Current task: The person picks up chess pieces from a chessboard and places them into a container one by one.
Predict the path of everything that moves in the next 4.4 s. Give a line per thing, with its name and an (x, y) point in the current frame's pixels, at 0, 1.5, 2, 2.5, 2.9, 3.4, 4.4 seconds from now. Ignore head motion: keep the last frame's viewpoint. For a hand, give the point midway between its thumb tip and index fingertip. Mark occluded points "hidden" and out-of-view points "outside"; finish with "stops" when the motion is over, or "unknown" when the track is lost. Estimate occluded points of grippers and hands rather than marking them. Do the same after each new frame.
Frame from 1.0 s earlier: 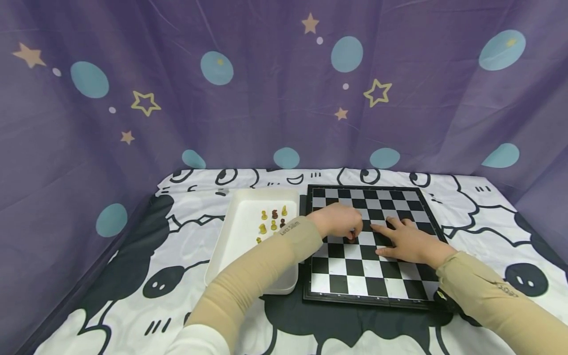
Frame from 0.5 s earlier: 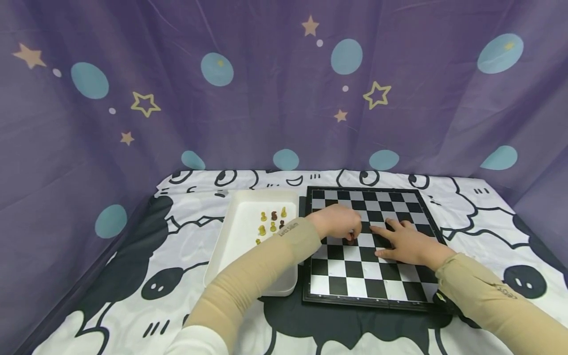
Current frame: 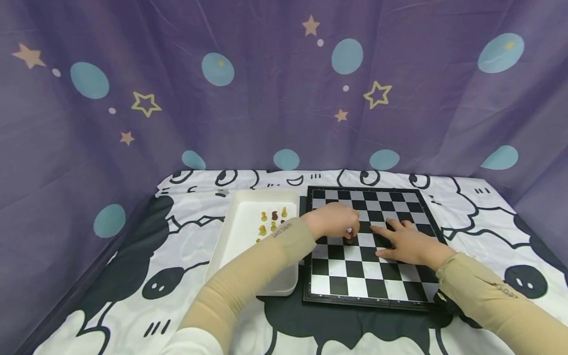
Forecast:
dark brown chess piece: (349, 236) (327, 236) (313, 236) (302, 238) (294, 241) (285, 246) (282, 252)
left hand: (345, 239) (323, 240) (309, 240) (297, 241) (286, 244) (277, 250) (275, 252)

